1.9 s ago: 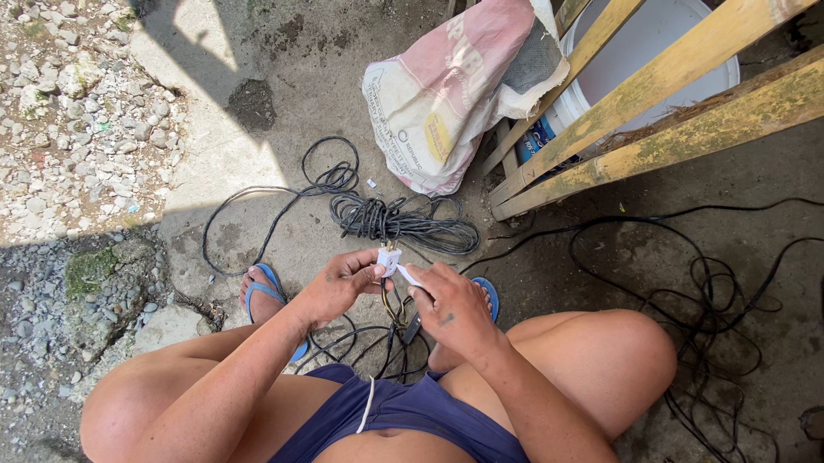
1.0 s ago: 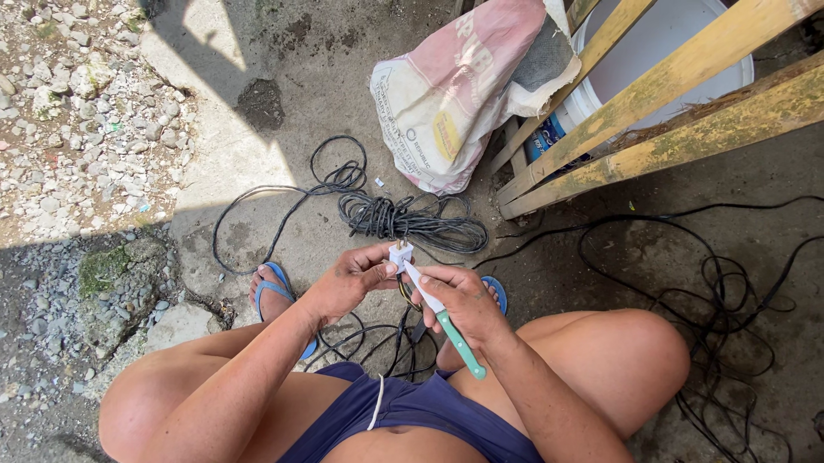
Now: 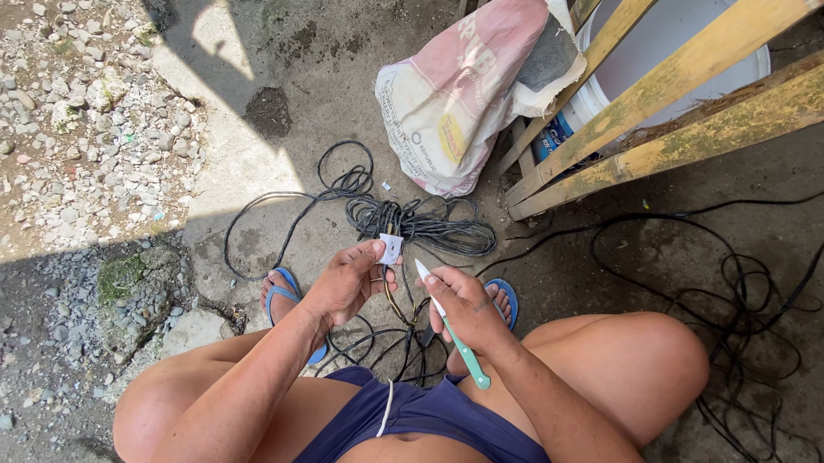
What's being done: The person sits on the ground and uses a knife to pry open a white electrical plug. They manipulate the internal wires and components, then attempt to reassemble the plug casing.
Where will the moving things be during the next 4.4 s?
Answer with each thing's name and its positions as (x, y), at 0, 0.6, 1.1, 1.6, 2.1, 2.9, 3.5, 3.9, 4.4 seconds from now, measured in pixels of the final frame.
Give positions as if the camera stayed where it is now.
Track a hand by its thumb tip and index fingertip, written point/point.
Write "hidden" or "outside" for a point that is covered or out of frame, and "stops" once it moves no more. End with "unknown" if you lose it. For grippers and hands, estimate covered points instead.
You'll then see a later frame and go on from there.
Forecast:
white electrical plug with cord: (389, 250) (402, 256) (402, 259) (400, 260) (402, 263) (405, 270) (389, 248) (388, 245) (395, 250)
white plug cover: (389, 250) (402, 256) (402, 259) (401, 260) (402, 263) (407, 270) (389, 248) (388, 245) (395, 250)
green-handled knife: (449, 322) (448, 319) (451, 328) (437, 286) (451, 327) (472, 308) (448, 302) (445, 309) (437, 320)
left hand: (377, 243)/(393, 254) (390, 253)/(411, 257) (391, 261)/(410, 254) (391, 260)/(409, 259) (392, 261)/(409, 252) (401, 271)/(414, 268) (377, 247)/(400, 240) (375, 246)/(400, 239) (380, 251)/(403, 241)
right hand: (427, 280)/(414, 284) (426, 274)/(404, 290) (419, 286)/(410, 269) (426, 285)/(420, 263) (426, 283)/(409, 288) (433, 297)/(419, 275) (435, 280)/(427, 251) (439, 286)/(426, 270) (426, 287)/(406, 296)

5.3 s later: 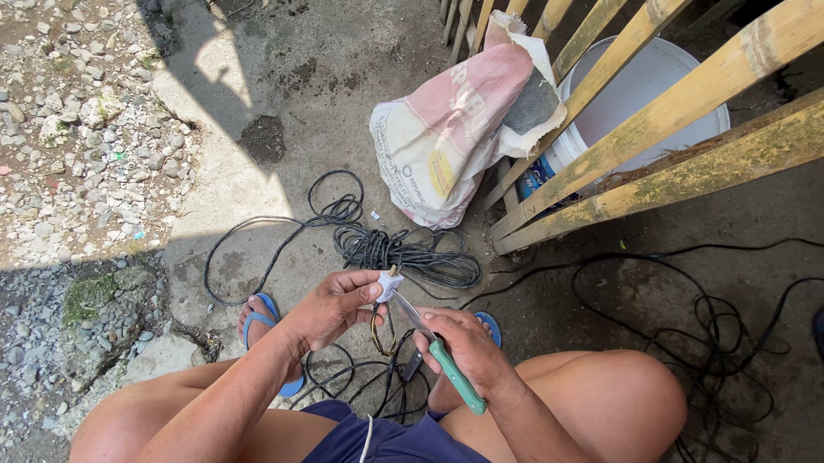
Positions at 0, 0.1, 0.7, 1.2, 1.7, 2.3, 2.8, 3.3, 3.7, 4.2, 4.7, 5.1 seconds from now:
white electrical plug with cord: (388, 286) (389, 289) (386, 294) (386, 290) (388, 286) (391, 288) (391, 292) (396, 299) (399, 302) (397, 303) stops
white plug cover: (389, 286) (390, 289) (388, 294) (387, 290) (390, 286) (392, 288) (393, 292) (397, 299) (401, 302) (398, 303) stops
green-handled knife: (436, 347) (439, 350) (428, 336) (461, 334) (443, 324) (430, 311) (433, 324) (452, 331) (442, 328) (429, 325) (438, 358) (428, 319)
left hand: (377, 287)/(393, 283) (379, 291)/(394, 288) (380, 295)/(392, 294) (382, 293)/(393, 290) (386, 291)/(395, 290) (384, 289)/(398, 287) (387, 293)/(396, 291) (392, 300)/(402, 301) (395, 305)/(403, 307) (392, 306)/(403, 304) stops
right hand: (428, 315)/(405, 315) (427, 321)/(407, 315) (417, 334)/(405, 307) (429, 325)/(416, 298) (419, 318)/(416, 295) (419, 319)/(419, 288) (419, 320)/(413, 295) (426, 331)/(411, 304) (428, 335)/(417, 313) (419, 326)/(408, 305) (411, 322)/(411, 325) (414, 323)/(417, 310)

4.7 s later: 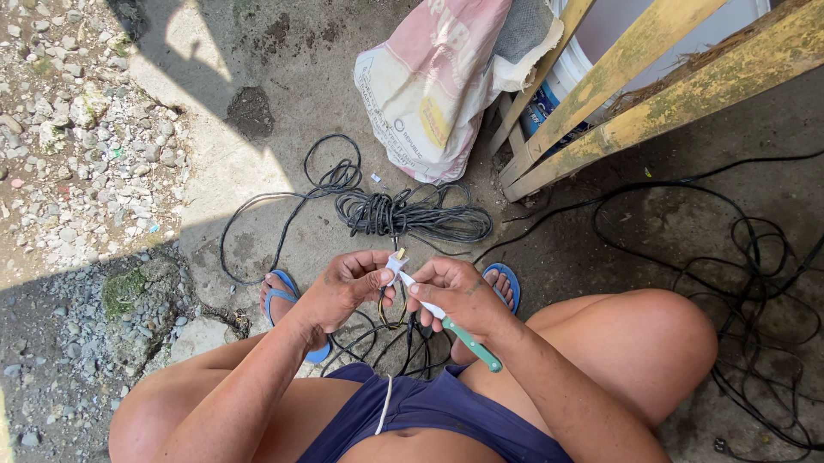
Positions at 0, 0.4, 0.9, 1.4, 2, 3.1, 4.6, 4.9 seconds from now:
white electrical plug with cord: (394, 269) (393, 266) (397, 265) (399, 264) (395, 263) (390, 252) (397, 246) (397, 246)
white plug cover: (395, 269) (394, 266) (398, 265) (400, 264) (397, 263) (420, 255) (431, 253) (431, 253)
green-handled knife: (445, 320) (431, 283) (431, 291) (427, 289) (457, 291) (464, 298) (474, 299) (473, 298)
left hand: (390, 274)/(401, 265) (391, 272)/(403, 265) (392, 271)/(404, 263) (395, 271)/(406, 264) (391, 267)/(402, 261) (377, 251)/(400, 248) (383, 254)/(407, 239) (385, 254)/(406, 236)
right hand: (413, 288)/(414, 290) (417, 289)/(419, 275) (417, 291)/(419, 276) (421, 292)/(416, 276) (422, 284)/(427, 265) (419, 275)/(414, 256) (444, 264)/(423, 254) (443, 263)/(424, 254)

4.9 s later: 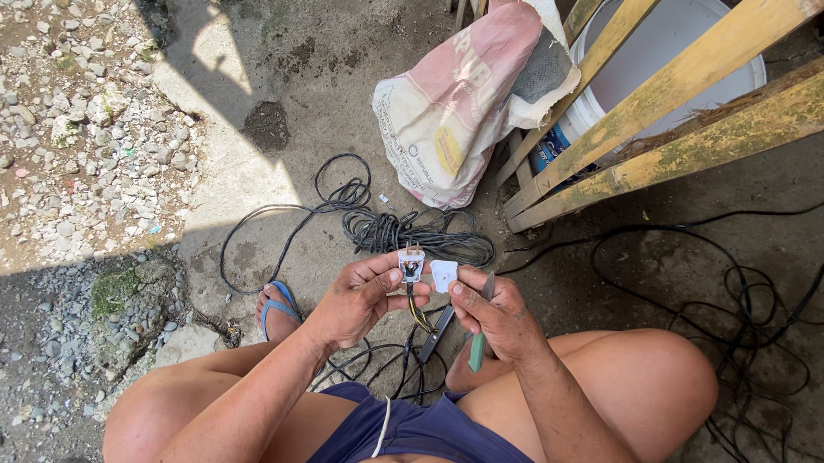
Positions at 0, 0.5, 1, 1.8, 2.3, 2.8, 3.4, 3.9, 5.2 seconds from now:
white electrical plug with cord: (411, 265) (410, 264) (396, 251) (392, 248) (390, 247) (393, 254) (392, 256) (393, 258) (401, 247)
white plug cover: (443, 274) (443, 273) (447, 252) (431, 254) (429, 263) (425, 279) (433, 282) (435, 284) (442, 293)
green-handled knife: (482, 322) (482, 321) (478, 299) (467, 298) (466, 303) (466, 306) (470, 307) (473, 306) hidden
left hand: (398, 272)/(419, 256) (400, 270)/(420, 255) (384, 254)/(399, 230) (380, 252)/(399, 235) (378, 248)/(397, 230) (379, 257)/(408, 238) (375, 238)/(406, 238) (376, 239)/(406, 236) (402, 269)/(407, 221)
right hand: (455, 285)/(435, 275) (456, 283)/(439, 284) (452, 256)/(445, 253) (440, 259)/(432, 255) (438, 267)/(431, 266) (433, 286)/(431, 281) (440, 286)/(433, 257) (444, 287)/(437, 267) (420, 305)/(428, 298)

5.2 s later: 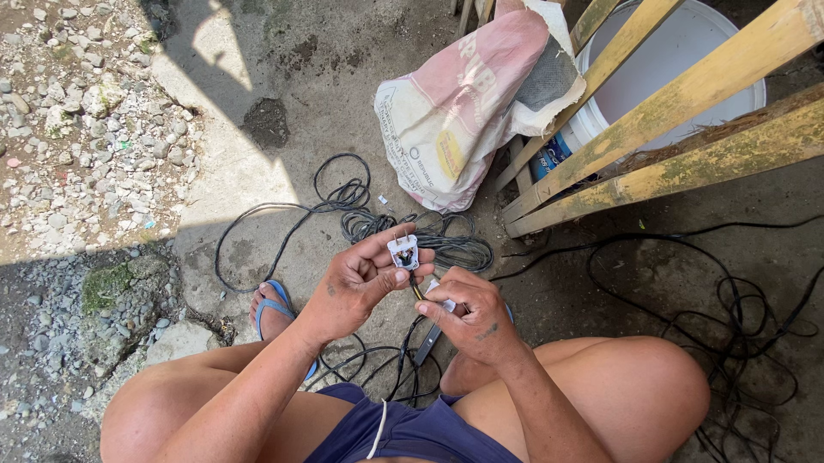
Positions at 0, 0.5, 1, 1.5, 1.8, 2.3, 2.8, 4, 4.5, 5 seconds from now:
white electrical plug with cord: (404, 252) (410, 253) (408, 247) (435, 263) (433, 262) (424, 257) stops
white plug cover: (443, 298) (439, 296) (452, 282) (462, 271) (461, 271) (446, 272) (453, 260) (443, 260) (446, 266) (463, 264)
green-handled knife: hidden hidden hidden (474, 300) (473, 303) (474, 302) (484, 301) (480, 308) (479, 313) (487, 312)
left hand: (404, 275)/(410, 226) (411, 272)/(414, 225) (403, 259)/(406, 216) (426, 275)/(438, 257) (421, 271)/(435, 256) (410, 262)/(425, 251) (410, 262)/(424, 248) (413, 262)/(429, 251) (413, 264)/(434, 253) (412, 260)/(433, 247)
right hand: (421, 310)/(429, 303) (418, 305)/(426, 299) (438, 294)/(440, 282) (448, 272)/(442, 269) (446, 273)/(443, 266) (454, 273)/(442, 267) (457, 269)/(459, 245) (454, 273)/(450, 248) (461, 269)/(448, 254) (482, 260)/(465, 256)

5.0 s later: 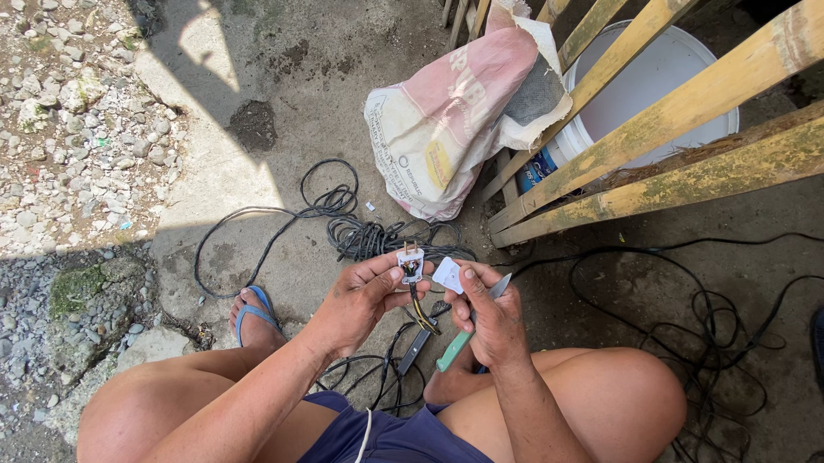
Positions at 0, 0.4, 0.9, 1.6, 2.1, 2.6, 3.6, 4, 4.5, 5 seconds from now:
white electrical plug with cord: (409, 265) (409, 264) (407, 262) (347, 207) (368, 225) (399, 255) (405, 261) stops
white plug cover: (449, 274) (449, 273) (449, 273) (467, 262) (465, 260) (448, 270) (423, 269) stops
green-handled knife: (472, 323) (473, 322) (472, 322) (488, 316) (487, 315) (477, 323) (457, 325) stops
left hand: (399, 270)/(420, 257) (396, 267)/(418, 253) (397, 266)/(418, 256) (341, 218)/(352, 199) (357, 230)/(374, 214) (388, 259)/(409, 251) (398, 265)/(417, 258) stops
right hand: (469, 271)/(452, 267) (470, 269)/(453, 263) (470, 272)/(452, 264) (487, 265)/(472, 251) (485, 263)/(470, 250) (471, 272)/(453, 260) (438, 279)/(432, 273) (435, 283)/(429, 277) (430, 284)/(425, 270) (435, 281)/(427, 267)

